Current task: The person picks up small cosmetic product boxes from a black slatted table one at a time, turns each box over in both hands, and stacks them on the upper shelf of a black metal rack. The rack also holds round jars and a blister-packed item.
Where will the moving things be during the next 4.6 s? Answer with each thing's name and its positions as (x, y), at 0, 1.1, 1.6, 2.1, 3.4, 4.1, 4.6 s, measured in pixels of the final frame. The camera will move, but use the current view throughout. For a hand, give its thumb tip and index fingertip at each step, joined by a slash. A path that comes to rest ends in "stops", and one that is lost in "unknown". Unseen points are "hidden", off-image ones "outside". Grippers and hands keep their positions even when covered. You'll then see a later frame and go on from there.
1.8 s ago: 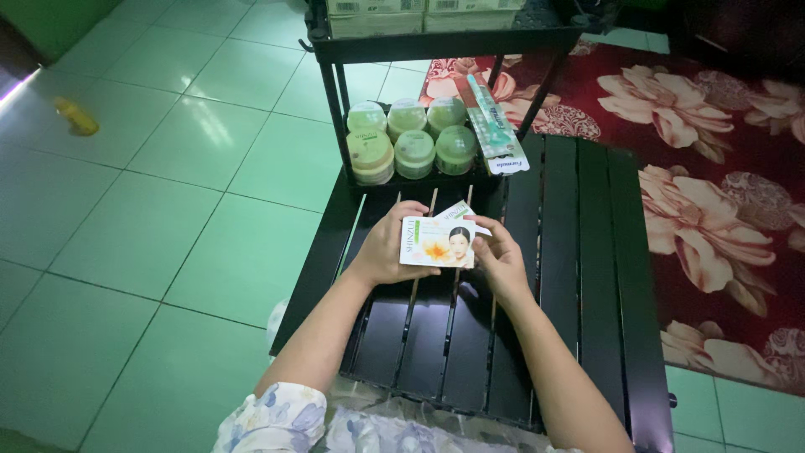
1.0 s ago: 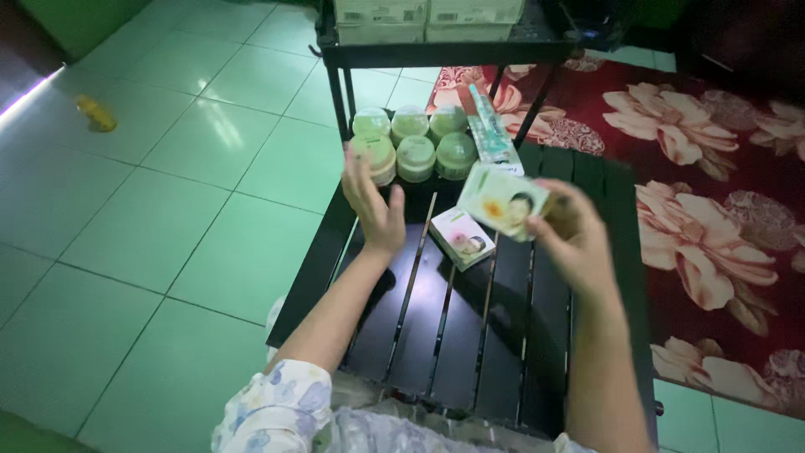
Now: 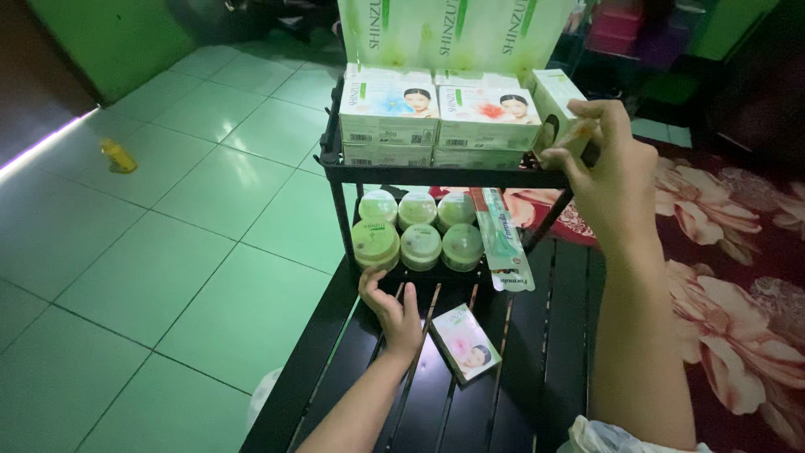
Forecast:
white soap box with orange flower: (561, 116) (544, 117) (543, 149) hidden hidden hidden hidden
green toothbrush in blister pack: (502, 238) (502, 238) (502, 238) (488, 243) (463, 249) (492, 236) (496, 240)
left hand: (409, 285)/(384, 272) (413, 286)/(388, 272) (413, 286)/(385, 273) (417, 295)/(391, 277) (422, 301)/(415, 282) stops
right hand: (548, 145)/(579, 105) (533, 150)/(563, 103) (485, 308)/(517, 274) (460, 350)/(496, 312) (482, 314)/(490, 296) (507, 288)/(511, 284) (528, 314)/(519, 309)

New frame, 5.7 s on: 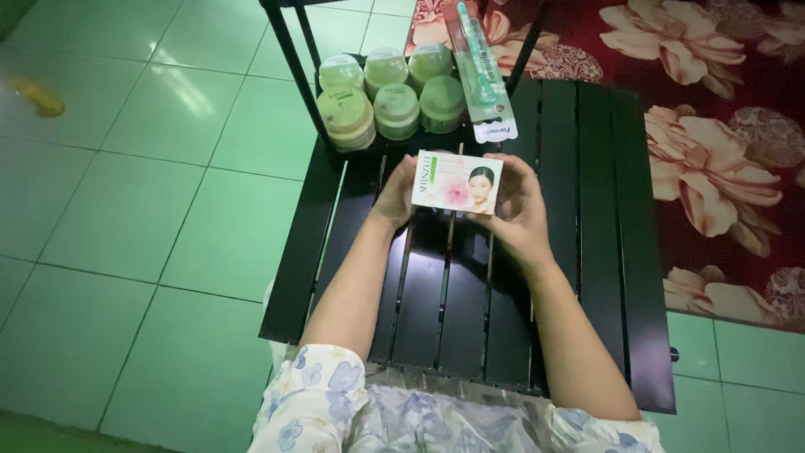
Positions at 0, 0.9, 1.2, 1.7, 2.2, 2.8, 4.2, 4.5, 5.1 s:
white soap box with pink flower: (457, 182) (445, 176) (445, 178) (422, 191) (446, 204) (456, 172) (454, 173) (425, 180) (462, 178)
left hand: (407, 160)/(444, 160) (420, 172)/(437, 164) (402, 155)/(436, 165) (363, 167)/(441, 152) (390, 194)/(472, 155) (396, 168)/(434, 157) (404, 178)/(440, 150) (379, 197)/(442, 136) (415, 188)/(445, 157)
right hand: (465, 217)/(494, 158) (471, 201)/(482, 170) (469, 202)/(486, 186) (444, 212)/(464, 183) (432, 234)/(455, 185) (468, 206)/(500, 164) (470, 201)/(491, 173) (451, 209)/(465, 183) (465, 200)/(517, 154)

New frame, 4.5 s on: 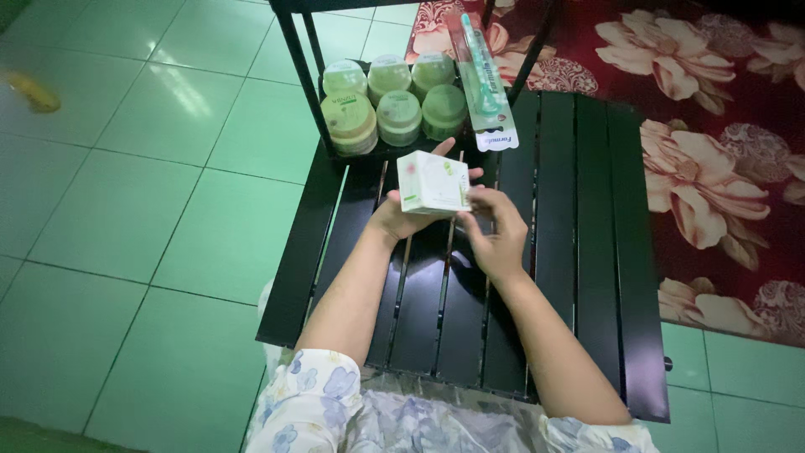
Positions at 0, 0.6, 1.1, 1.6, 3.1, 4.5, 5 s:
white soap box with pink flower: (434, 184) (470, 183) (466, 185) (468, 191) (469, 187) (464, 192) (462, 194)
left hand: (389, 199)/(451, 141) (422, 192)/(451, 162) (418, 184)/(444, 152) (409, 199)/(465, 158) (443, 204)/(464, 151) (426, 164)/(443, 162) (426, 170)/(435, 170)
right hand: (457, 213)/(471, 188) (471, 205)/(523, 161) (482, 203)/(506, 158) (479, 215)/(501, 175) (457, 219)/(499, 171) (490, 200)/(499, 161) (491, 198)/(516, 155)

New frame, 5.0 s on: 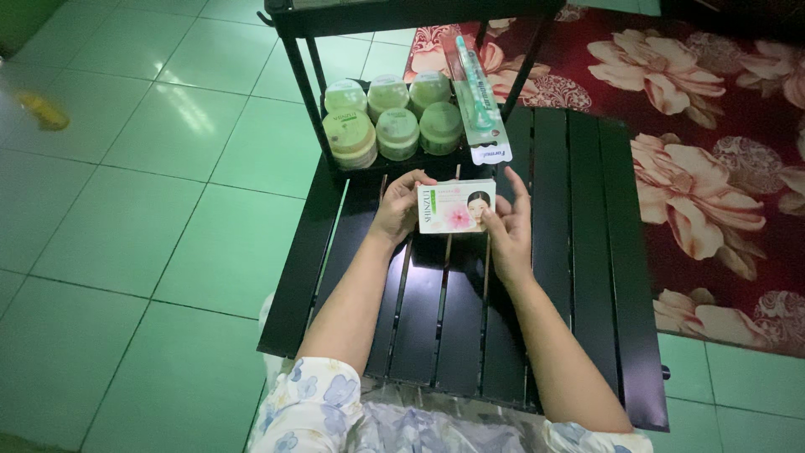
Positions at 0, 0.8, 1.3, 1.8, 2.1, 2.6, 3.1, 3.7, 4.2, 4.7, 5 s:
white soap box with pink flower: (457, 206) (461, 202) (449, 207) (533, 136) (627, 71) outside outside outside stops
left hand: (421, 184)/(430, 184) (421, 190)/(432, 181) (398, 175)/(418, 166) (386, 165)/(391, 174) (392, 163)/(395, 173) stops
right hand: (484, 210)/(508, 169) (488, 207)/(496, 171) (485, 215)/(489, 179) (563, 159)/(588, 121) (640, 122)/(690, 76) outside outside outside outside outside outside

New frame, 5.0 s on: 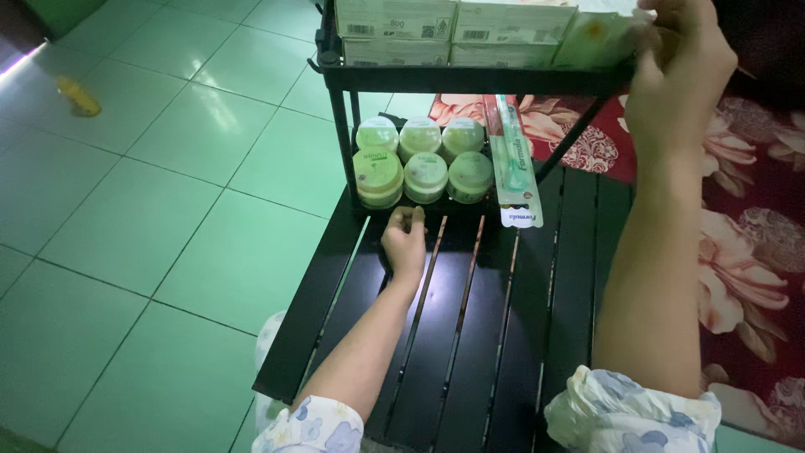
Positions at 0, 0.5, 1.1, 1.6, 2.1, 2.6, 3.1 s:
left hand: (420, 208)/(420, 217) (422, 209)/(421, 218) (423, 209)/(422, 220) (422, 211)/(423, 221) (419, 211)/(420, 221) (419, 220)/(426, 215) (433, 325)/(424, 283)
right hand: (652, 27)/(654, 3) (503, 57)/outside (502, 49)/outside (428, 93)/(457, 6) (436, 162)/(456, 94) (440, 297)/(454, 262) (439, 327)/(459, 288)

